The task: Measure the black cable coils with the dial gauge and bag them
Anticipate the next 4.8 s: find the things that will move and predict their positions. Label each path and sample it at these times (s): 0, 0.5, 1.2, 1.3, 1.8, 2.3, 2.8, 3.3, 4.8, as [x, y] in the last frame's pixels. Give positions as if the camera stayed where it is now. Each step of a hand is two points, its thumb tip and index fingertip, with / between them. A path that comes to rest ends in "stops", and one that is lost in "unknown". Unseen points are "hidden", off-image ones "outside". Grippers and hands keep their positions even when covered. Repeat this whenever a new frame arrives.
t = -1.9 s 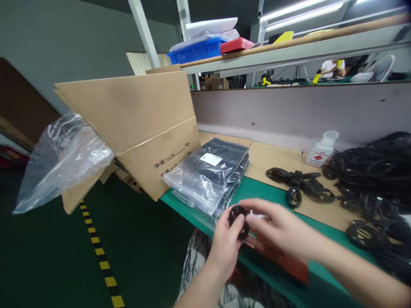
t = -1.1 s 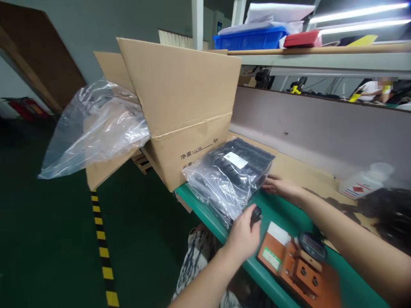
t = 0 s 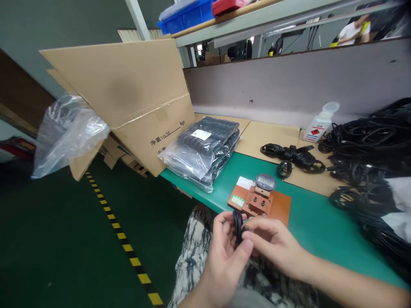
small black cable coil: [238, 228] [243, 241] [243, 239] [244, 239] [241, 236] [244, 246] [256, 234] [258, 232] [259, 222]
left hand: [247, 238]/[236, 210] [259, 272]/[243, 222] [248, 257]/[241, 218] [250, 260]/[237, 216] [246, 239]/[244, 240] [249, 243]/[248, 259] [249, 231]/[244, 238] [250, 223]/[249, 235] [250, 221]/[250, 228]
right hand: [240, 234]/[243, 245] [247, 231]/[252, 251] [250, 222]/[253, 240] [251, 225]/[253, 243] [247, 234]/[250, 245] [249, 228]/[251, 241] [273, 239]/[252, 221] [268, 237]/[255, 212] [264, 228]/[255, 206]

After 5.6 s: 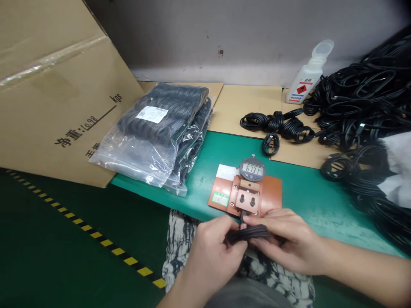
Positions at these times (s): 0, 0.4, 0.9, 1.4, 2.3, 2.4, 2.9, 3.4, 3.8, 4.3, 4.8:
small black cable coil: [248, 234] [248, 234] [248, 233] [249, 233] [246, 253] [245, 252] [245, 246] [246, 245] [246, 241] [244, 234] [243, 230]
left hand: [237, 234]/[240, 244] [236, 236]/[240, 243] [235, 236]/[240, 242] [235, 237]/[240, 243] [247, 244]/[247, 242] [251, 244]/[249, 248] [240, 237]/[239, 256] [240, 239]/[232, 259] [240, 235]/[232, 254] [239, 232]/[230, 248] [239, 232]/[233, 245]
right hand: [257, 239]/[243, 219] [257, 239]/[243, 219] [257, 239]/[243, 220] [258, 239]/[243, 221] [262, 251]/[243, 239] [262, 252]/[243, 240] [260, 245]/[243, 231] [258, 250]/[240, 229] [259, 242]/[240, 222] [257, 237]/[239, 222] [256, 236]/[241, 228]

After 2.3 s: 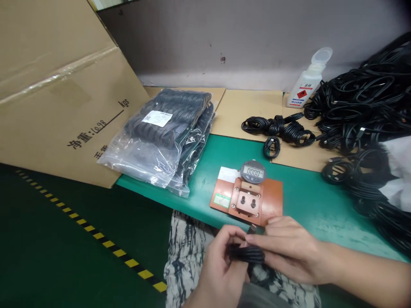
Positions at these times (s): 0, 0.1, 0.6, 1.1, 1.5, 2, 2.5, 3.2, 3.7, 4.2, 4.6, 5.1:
small black cable coil: [247, 253] [245, 252] [245, 246] [246, 245] [246, 241] [244, 234] [244, 231] [244, 230] [244, 231] [250, 249] [253, 250] [257, 254]
left hand: [248, 244]/[248, 243] [251, 245]/[250, 248] [241, 237]/[239, 256] [241, 239]/[233, 258] [240, 235]/[232, 253] [240, 233]/[231, 248] [240, 233]/[234, 245] [239, 233]/[234, 246] [240, 235]/[235, 249] [254, 253]/[262, 253] [261, 259]/[266, 263] [274, 264]/[275, 259]
right hand: [262, 252]/[244, 238] [262, 252]/[244, 240] [260, 246]/[243, 231] [259, 250]/[241, 229] [259, 243]/[241, 222] [258, 238]/[240, 222] [257, 237]/[242, 228] [257, 237]/[243, 230] [258, 238]/[242, 228] [259, 247]/[253, 227] [263, 247]/[249, 225] [264, 253]/[254, 242]

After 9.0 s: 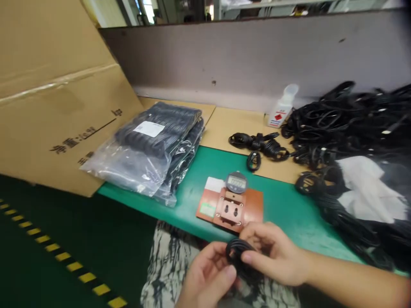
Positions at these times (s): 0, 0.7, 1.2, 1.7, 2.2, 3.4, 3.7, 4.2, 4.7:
small black cable coil: [240, 255] [235, 264] [242, 277] [244, 276] [246, 275] [232, 258] [230, 256] [229, 254] [228, 247]
right hand: [241, 258]/[244, 254] [245, 255]/[236, 260] [243, 265]/[242, 270] [245, 264]/[243, 270] [246, 262]/[241, 267] [240, 242]/[224, 231] [239, 242]/[224, 231] [238, 239]/[223, 228] [238, 236]/[223, 224]

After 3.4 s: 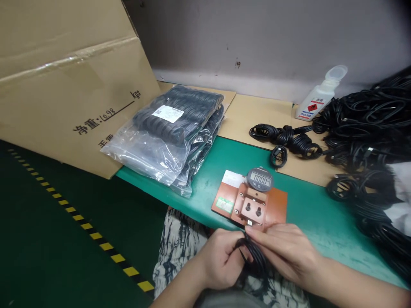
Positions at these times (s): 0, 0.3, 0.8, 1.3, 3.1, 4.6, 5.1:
small black cable coil: [253, 258] [251, 256] [249, 253] [249, 246] [251, 244] hidden hidden
left hand: [253, 248]/[243, 262] [251, 245]/[242, 259] [254, 245]/[241, 259] [254, 237]/[242, 253] [247, 237]/[246, 253] unknown
right hand: [261, 242]/[246, 230] [259, 242]/[245, 229] [258, 238]/[244, 226] [259, 235]/[244, 222] [257, 234]/[243, 222] unknown

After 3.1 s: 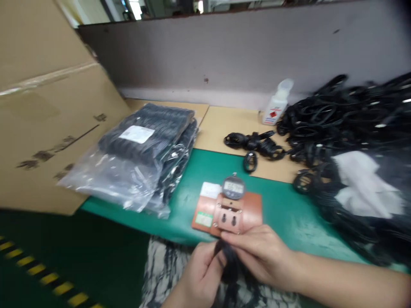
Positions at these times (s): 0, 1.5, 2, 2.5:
small black cable coil: [228, 261] hidden hidden [247, 294]

